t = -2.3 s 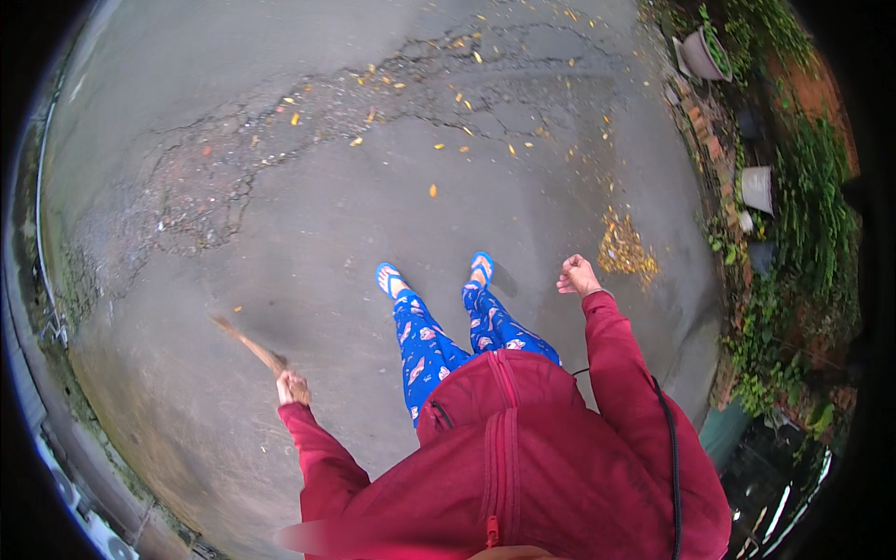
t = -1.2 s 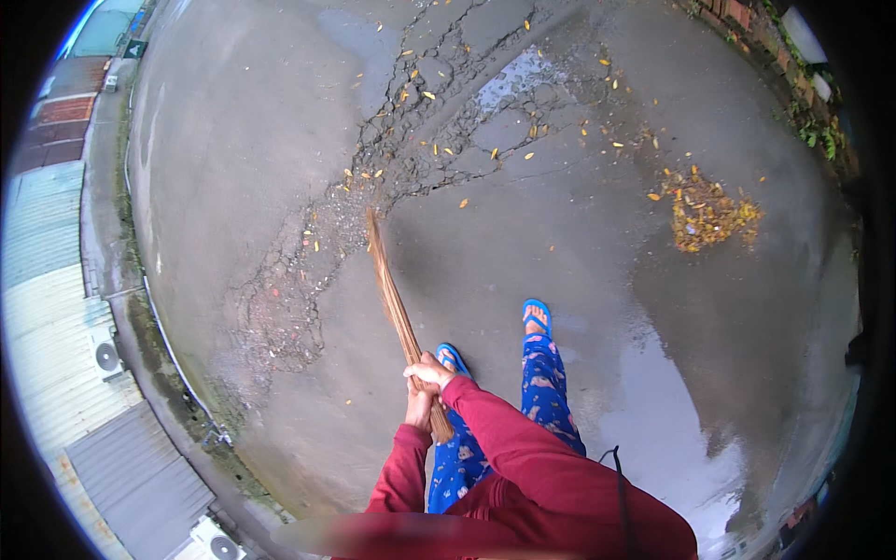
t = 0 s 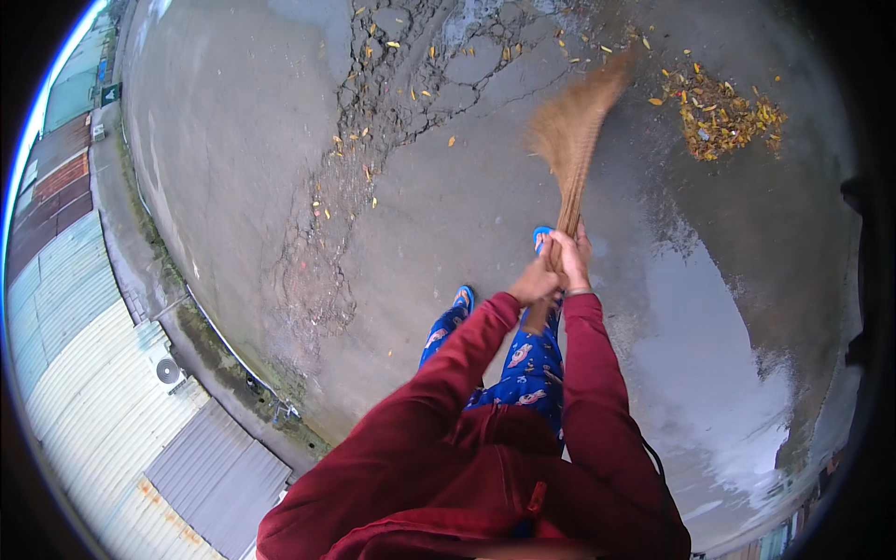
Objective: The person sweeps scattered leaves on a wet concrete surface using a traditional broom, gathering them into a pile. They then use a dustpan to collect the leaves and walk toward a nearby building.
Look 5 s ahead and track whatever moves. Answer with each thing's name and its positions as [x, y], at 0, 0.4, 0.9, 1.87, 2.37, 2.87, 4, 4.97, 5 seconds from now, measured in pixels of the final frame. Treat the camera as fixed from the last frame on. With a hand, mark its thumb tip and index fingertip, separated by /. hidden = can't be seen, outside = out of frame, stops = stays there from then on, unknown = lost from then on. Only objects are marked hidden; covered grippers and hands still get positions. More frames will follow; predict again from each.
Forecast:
straw broom: [571, 199] [448, 156] [588, 97] [547, 306] [591, 155] [496, 352] [608, 445] [726, 444] [720, 452]
left hand: [559, 280]/[544, 236] [488, 243]/[473, 217] [541, 188]/[545, 151] [503, 289]/[506, 289] [483, 195]/[512, 168] [463, 335]/[462, 332] [450, 90]/[463, 78] [673, 99]/[680, 99] [669, 101]/[677, 102]
right hand: [548, 237]/[562, 217] [455, 212]/[468, 186] [544, 151]/[575, 135] [511, 260]/[506, 262] [516, 144]/[520, 159] [481, 304]/[475, 295] [614, 426]/[609, 427] [718, 419]/[715, 416] [715, 428]/[711, 427]

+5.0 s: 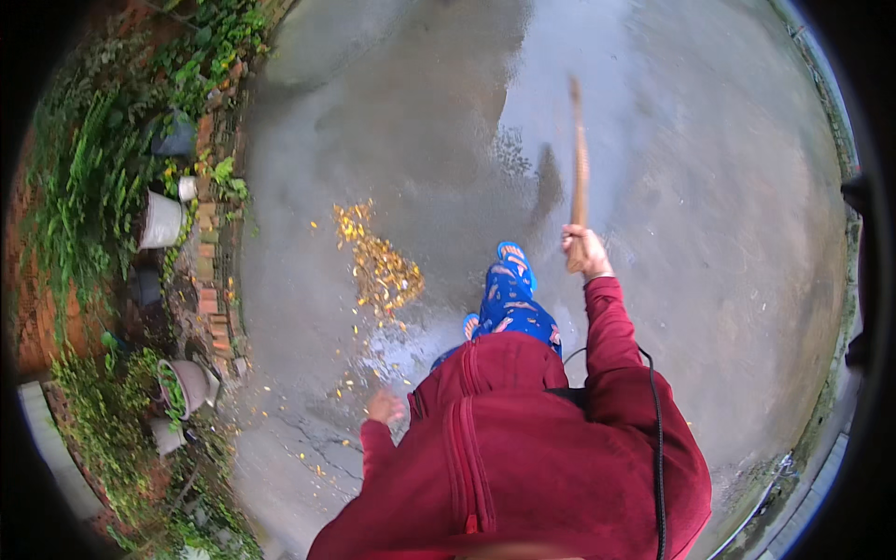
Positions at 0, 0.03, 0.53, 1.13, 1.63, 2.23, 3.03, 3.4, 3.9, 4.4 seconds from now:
straw broom: [580, 182] [592, 174] [570, 162] [496, 63] [438, 169] [355, 116] [360, 221] [331, 200] [290, 137] [308, 185]
pile of yellow leaves: [381, 269] [381, 269] [381, 269] [381, 269] [365, 222] [334, 227] [322, 269] [384, 275] stops
left hand: [390, 401]/[387, 388] [393, 402]/[391, 389] [379, 337]/[371, 327] [416, 319]/[405, 312] [540, 431]/[529, 432] [496, 355]/[485, 351] [441, 324]/[432, 322] [448, 320]/[440, 317] [402, 270]/[397, 273] [433, 244]/[431, 252]
right hand: [562, 232]/[562, 234] [573, 219]/[575, 221] [541, 204]/[549, 203] [534, 98]/[535, 100] [481, 205]/[485, 198] [410, 115]/[410, 114] [424, 178]/[422, 177] [372, 182]/[378, 178] [329, 107]/[331, 107] [344, 151]/[344, 151]

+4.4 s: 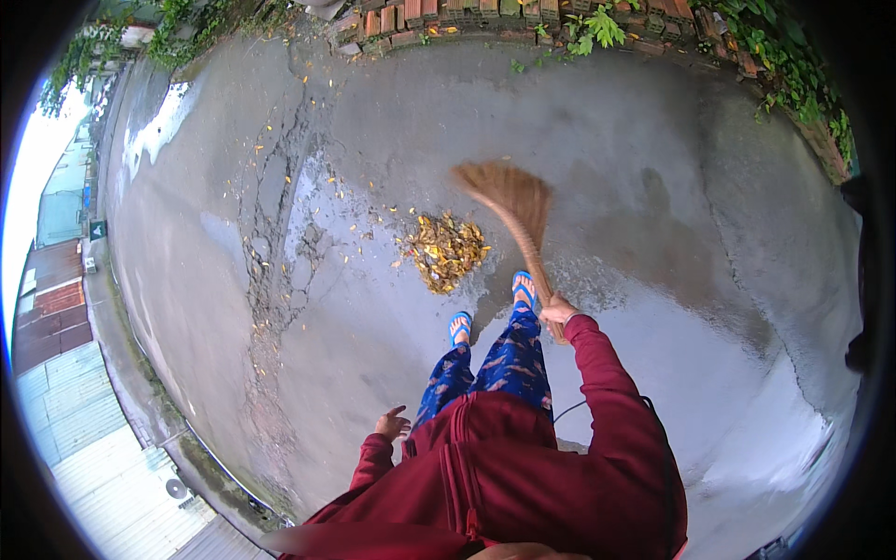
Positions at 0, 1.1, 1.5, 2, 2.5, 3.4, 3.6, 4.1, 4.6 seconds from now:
straw broom: [525, 235] [535, 217] [625, 173] [499, 252] [559, 192] [560, 372] [617, 418] [593, 520] [556, 524]
left hand: [404, 419]/[405, 404] [416, 412]/[414, 399] [417, 425]/[415, 411] [400, 414]/[399, 399] [418, 445]/[418, 430] [377, 423]/[379, 416] [372, 402]/[375, 395] [464, 366]/[468, 351] [599, 366]/[604, 351]
right hand: [546, 312]/[557, 293] [608, 286]/[605, 270] [612, 216]/[614, 219] [573, 318]/[572, 302] [560, 250]/[563, 256] [537, 427]/[541, 429] [582, 441]/[582, 443] [602, 503]/[601, 501] [583, 523]/[576, 522]

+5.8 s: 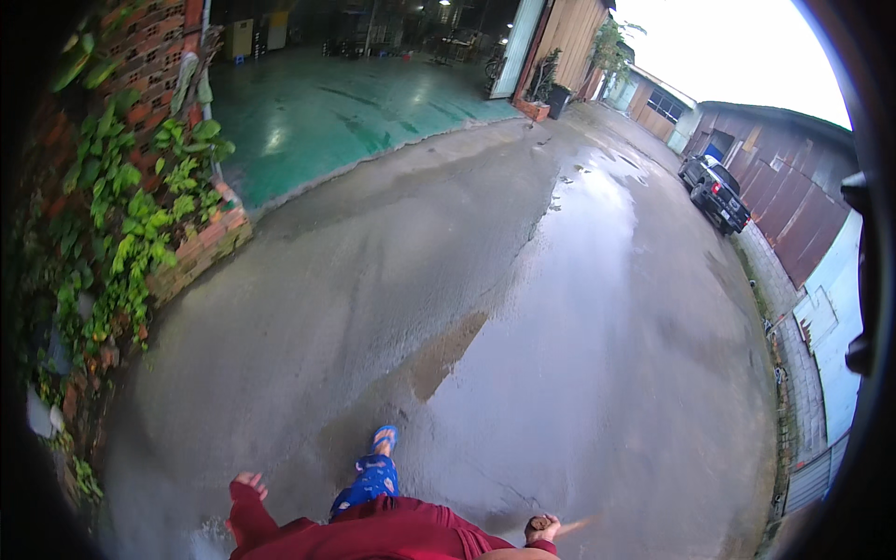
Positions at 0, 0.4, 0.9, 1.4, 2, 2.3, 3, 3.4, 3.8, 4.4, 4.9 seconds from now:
straw broom: [563, 528] [514, 315] [436, 189] [367, 190] [443, 139] [454, 125] [483, 111] [490, 110] [502, 102] stops
left hand: [254, 467]/[257, 471] [406, 288]/[410, 296] [441, 207]/[441, 212] [369, 178]/[369, 180] [453, 136]/[451, 137] [454, 119]/[455, 119] [481, 108]/[481, 108] [487, 107]/[488, 108] [500, 99]/[501, 100] stops
right hand: [552, 517]/[549, 521] [521, 351]/[519, 355] [460, 192]/[458, 199] [527, 185]/[528, 186] [541, 196]/[541, 197] [541, 146]/[541, 148] [546, 170]/[549, 172] [557, 125]/[557, 125] [551, 143]/[550, 143] [562, 119]/[564, 119] [553, 130]/[556, 133]

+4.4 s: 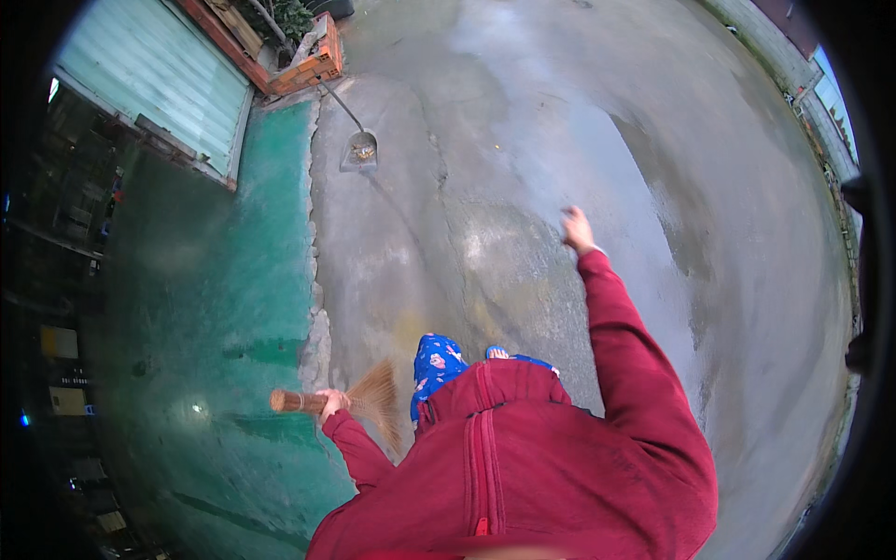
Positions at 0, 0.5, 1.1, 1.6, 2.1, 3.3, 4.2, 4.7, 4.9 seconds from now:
straw broom: [343, 400] [285, 311] [271, 226] [277, 210] [269, 144] [458, 127] [481, 81] [499, 75] [501, 81]
gray long-handled dustpan: [361, 148] [361, 148] [361, 148] [353, 151] [369, 133] [530, 179] [532, 175] [550, 163] [550, 166]
left hand: [325, 405]/[333, 397] [272, 313]/[276, 312] [257, 227]/[264, 225] [256, 209]/[263, 212] [268, 142]/[273, 145] [450, 135]/[448, 129] [462, 85]/[465, 84] [491, 80]/[493, 74] [483, 77]/[493, 78]
right hand: [566, 234]/[565, 220] [520, 231]/[531, 229] [334, 80]/[344, 67] [317, 94]/[321, 92] [368, 65]/[375, 70] [558, 126]/[557, 136] [583, 121]/[584, 135] [579, 117]/[576, 125] [579, 110]/[578, 120]

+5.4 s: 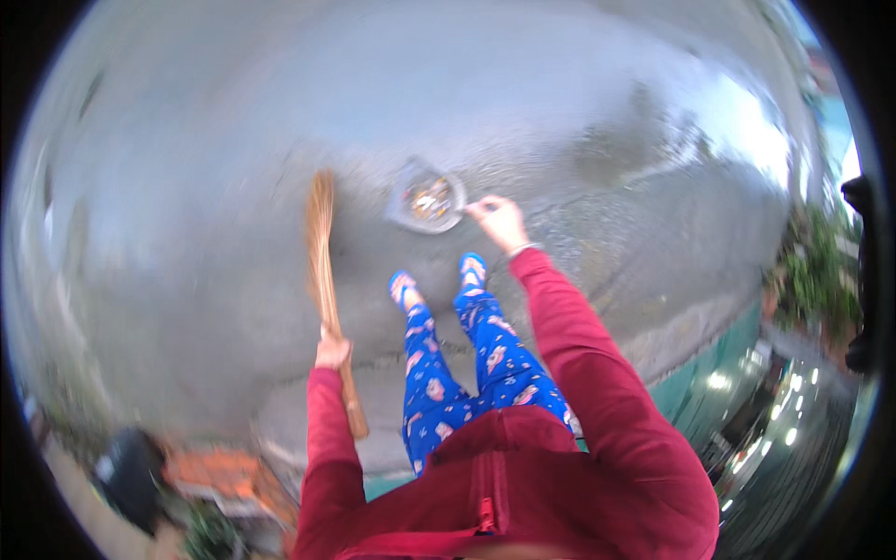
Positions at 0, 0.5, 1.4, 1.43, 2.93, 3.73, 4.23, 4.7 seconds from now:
straw broom: [326, 301] [377, 274] [643, 45] [646, 43] [775, 140] [802, 183] stops
gray long-handled dustpan: [428, 197] [572, 179] [753, 212] [752, 215] [780, 230] [796, 245] [799, 240] [806, 237]
left hand: [345, 346]/[320, 323] [404, 325]/[393, 308] [636, 60]/[635, 59] [641, 58]/[640, 56] [775, 144]/[772, 136] [801, 184]/[800, 181] stops
right hand: [470, 210]/[480, 209] [633, 184]/[616, 193] [760, 259]/[753, 257] [762, 259]/[755, 257] [793, 261]/[786, 265] [804, 268]/[799, 269] [807, 265]/[803, 265] [812, 256]/[809, 257]

